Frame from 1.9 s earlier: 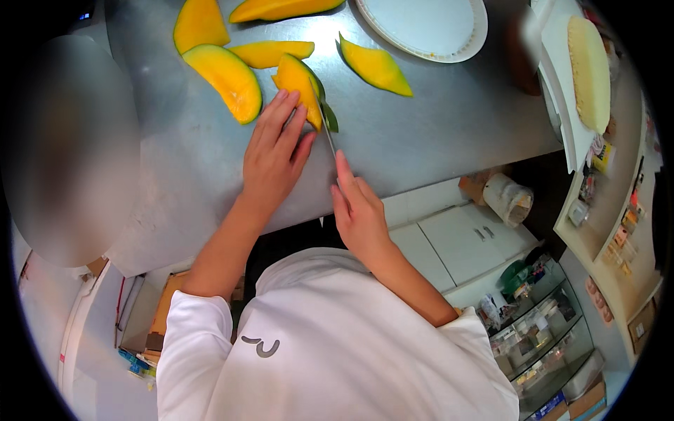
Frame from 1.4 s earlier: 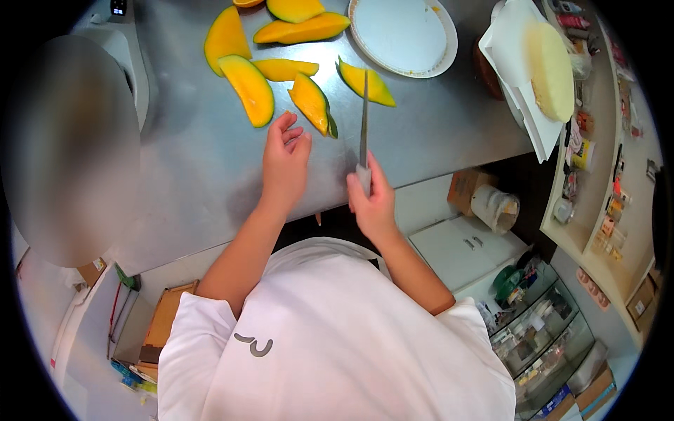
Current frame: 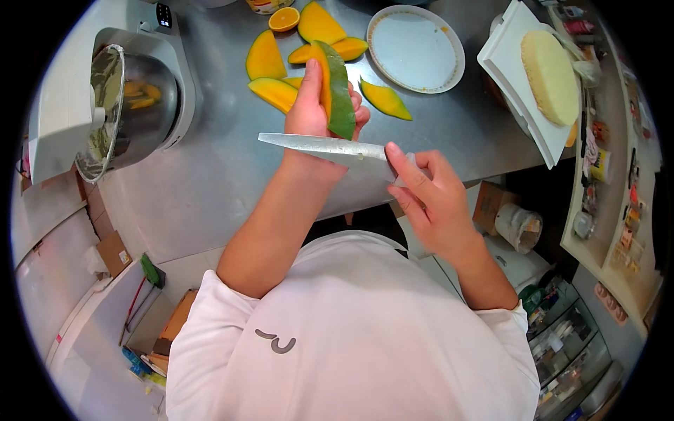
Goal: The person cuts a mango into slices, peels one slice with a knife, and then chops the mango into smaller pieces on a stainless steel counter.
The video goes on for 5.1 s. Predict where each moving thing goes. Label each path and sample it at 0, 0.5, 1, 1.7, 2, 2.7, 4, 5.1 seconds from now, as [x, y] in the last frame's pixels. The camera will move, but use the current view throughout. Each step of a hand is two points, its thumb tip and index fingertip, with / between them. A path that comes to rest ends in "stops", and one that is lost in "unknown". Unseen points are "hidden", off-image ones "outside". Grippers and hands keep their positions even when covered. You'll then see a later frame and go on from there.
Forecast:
kitchen knife with white handle: [350, 151] [381, 114] [330, 157] [324, 154] [325, 168] [332, 163] [309, 188] [314, 171]
broad mango slice: [330, 86] [321, 105] [316, 116] [316, 122] [312, 122] [316, 129] [301, 141] [301, 151]
narrow strip of green mango peel: [341, 103] [342, 103] [350, 147] [354, 156] [354, 158] [364, 165] [349, 186] [348, 185]
left hand: [309, 62]/[337, 79] [296, 81]/[328, 86] [290, 92]/[317, 88] [286, 98]/[314, 88] [280, 98]/[308, 86] [291, 108]/[313, 89] [262, 120]/[297, 106] [263, 127]/[298, 106]
right hand: [392, 192]/[384, 151] [407, 181]/[410, 132] [389, 208]/[375, 170] [387, 210]/[375, 168] [395, 219]/[380, 179] [392, 221]/[384, 182] [377, 234]/[363, 198] [382, 222]/[370, 190]

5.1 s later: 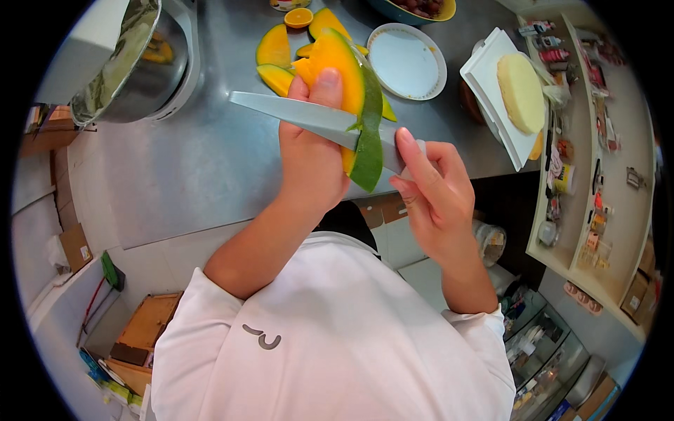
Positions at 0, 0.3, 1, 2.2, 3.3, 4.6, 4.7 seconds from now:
kitchen knife with white handle: [337, 125] [347, 126] [342, 118] [348, 114] [358, 124] [346, 96] [341, 98]
broad mango slice: [348, 91] [354, 93] [359, 105] [355, 105] [354, 133] [331, 133] [333, 139]
narrow strip of green mango peel: [371, 135] [378, 138] [385, 145] [373, 137] [381, 159] [377, 118] [372, 121]
left hand: [320, 67]/[340, 65] [327, 73]/[340, 68] [321, 98]/[346, 84] [333, 71]/[356, 86] [339, 109]/[364, 99] [328, 99]/[347, 122] [328, 101]/[346, 120]
right hand: [388, 182]/[391, 139] [394, 183]/[400, 139] [396, 174]/[396, 126] [400, 163]/[399, 119] [417, 159]/[411, 113] [390, 131]/[380, 91] [386, 137]/[375, 97]

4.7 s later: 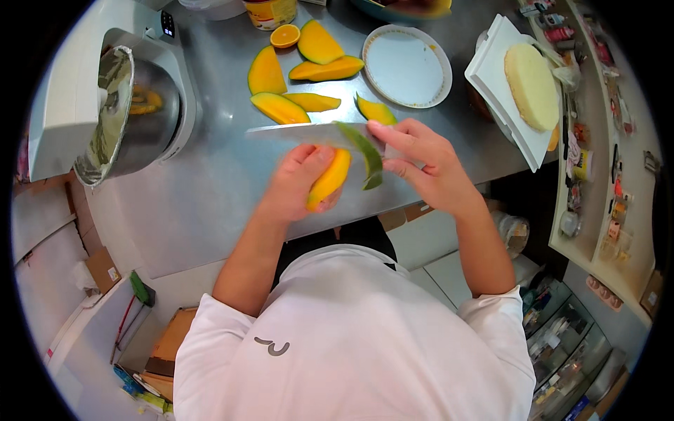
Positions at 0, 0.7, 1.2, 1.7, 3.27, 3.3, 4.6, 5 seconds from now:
kitchen knife with white handle: [333, 134] [392, 137] [408, 140] [430, 224] [434, 298] [432, 300] [462, 288] [485, 255]
broad mango slice: [331, 177] [330, 137] stops
narrow strip of green mango peel: [369, 154] [355, 122] [364, 129] [374, 113] [530, 257] [527, 253] hidden hidden
wide piece of mango peel: [375, 111] [375, 111] [375, 111] [382, 121] [536, 257] [533, 253] hidden hidden
left hand: [319, 140]/[342, 154] [336, 140]/[330, 133] [348, 127]/[357, 115] [364, 105]/[369, 102] [533, 244]/[534, 247] [530, 241]/[530, 243] [492, 253]/[493, 248] [436, 234]/[441, 223]
right hand: [385, 168]/[368, 129] [380, 159]/[387, 148] [394, 166]/[402, 155] [414, 238]/[421, 234] [432, 297]/[426, 297] [431, 298]/[425, 299] [454, 295]/[453, 291] [472, 266]/[472, 257]

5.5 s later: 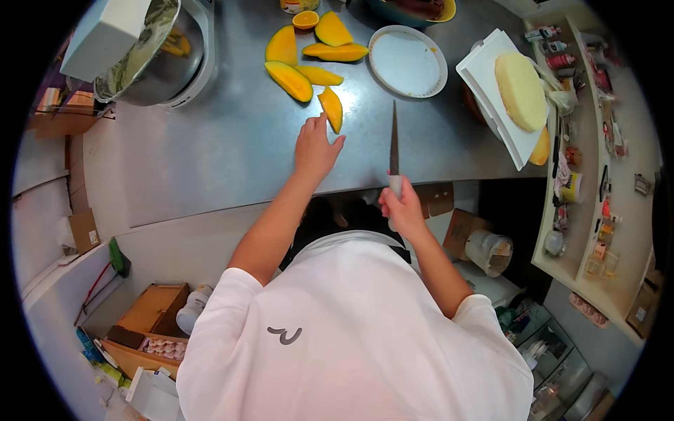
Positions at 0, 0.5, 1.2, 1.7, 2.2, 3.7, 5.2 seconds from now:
kitchen knife with white handle: [394, 163] [367, 138] [362, 122] [357, 121] [363, 135] [373, 137] [371, 139]
broad mango slice: [332, 108] [348, 109] [351, 109] [350, 107] [350, 111] [354, 116] [348, 118]
left hand: [338, 136]/[325, 118] [348, 136]/[341, 113] [355, 138]/[349, 115] [356, 138]/[347, 112] [355, 137]/[346, 111] [356, 129]/[348, 109] [346, 132]/[341, 109]
right hand: [384, 189]/[386, 174] [374, 171]/[374, 137] [371, 157]/[367, 123] [370, 155]/[363, 123] [377, 169]/[371, 138] [376, 166]/[379, 136] [374, 172]/[379, 138]

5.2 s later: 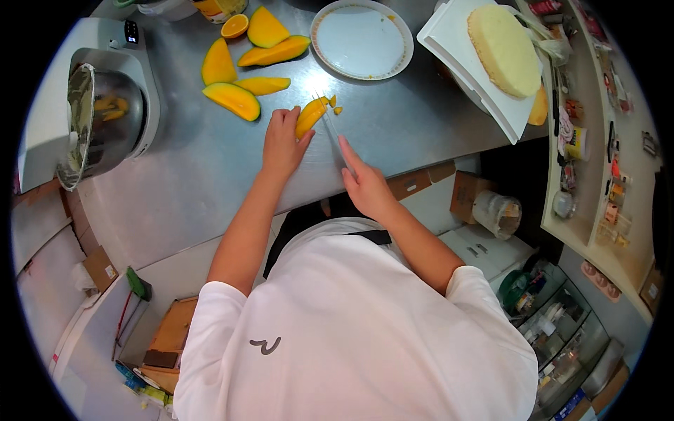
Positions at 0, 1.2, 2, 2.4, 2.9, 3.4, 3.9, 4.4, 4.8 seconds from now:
kitchen knife with white handle: [335, 139] [337, 142] [322, 146] [342, 164] [325, 148] [338, 145] [312, 143] [300, 147] [297, 140]
broad mango slice: [311, 116] [307, 106] [309, 109] [314, 108] [323, 104] stops
narrow peeled mango slice: [263, 85] [263, 85] [263, 85] [263, 85] [263, 85] [274, 99] [285, 121] stops
left hand: [310, 133]/[299, 111] [311, 117]/[297, 103] [306, 124]/[296, 111] [305, 122]/[296, 111] [277, 131]/[272, 116] [268, 108]/[265, 91] [281, 125]/[278, 125] [283, 122]/[275, 113] [287, 124]/[277, 109]
right hand: [346, 174]/[343, 136] [353, 182]/[348, 146] [338, 180]/[331, 143] [354, 200]/[350, 166] [341, 185]/[333, 151] [346, 184]/[345, 148] [324, 182]/[321, 144] [309, 179]/[307, 138] [306, 173]/[304, 134]

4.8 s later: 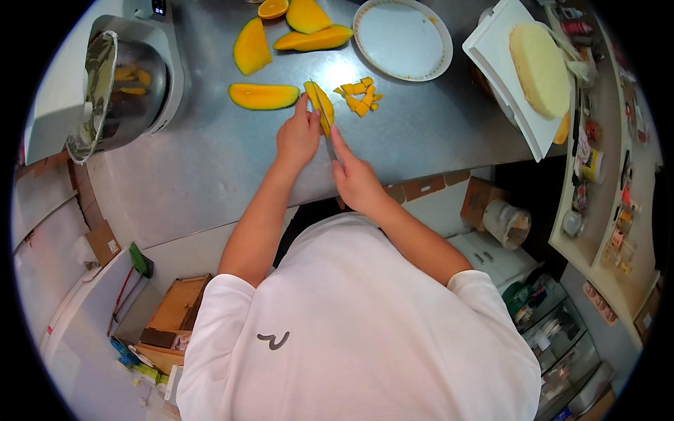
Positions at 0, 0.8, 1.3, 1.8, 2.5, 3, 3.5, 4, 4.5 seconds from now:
kitchen knife with white handle: [329, 131] [338, 145] [349, 164] [370, 139] [348, 129] [352, 134] [346, 145] [341, 145] [335, 144]
left hand: [318, 113]/[308, 97] [323, 113]/[304, 94] [318, 108]/[303, 94] [322, 105]/[311, 82] [313, 115]/[311, 97] [318, 113]/[315, 95] [313, 113]/[306, 95] [311, 113]/[307, 100] [309, 119]/[303, 107]
right hand: [335, 166]/[336, 126] [346, 179]/[343, 141] [366, 212]/[360, 174] [380, 176]/[379, 139] [356, 161]/[355, 123] [359, 178]/[360, 136] [353, 188]/[353, 148] [347, 185]/[347, 145] [344, 189]/[343, 145]

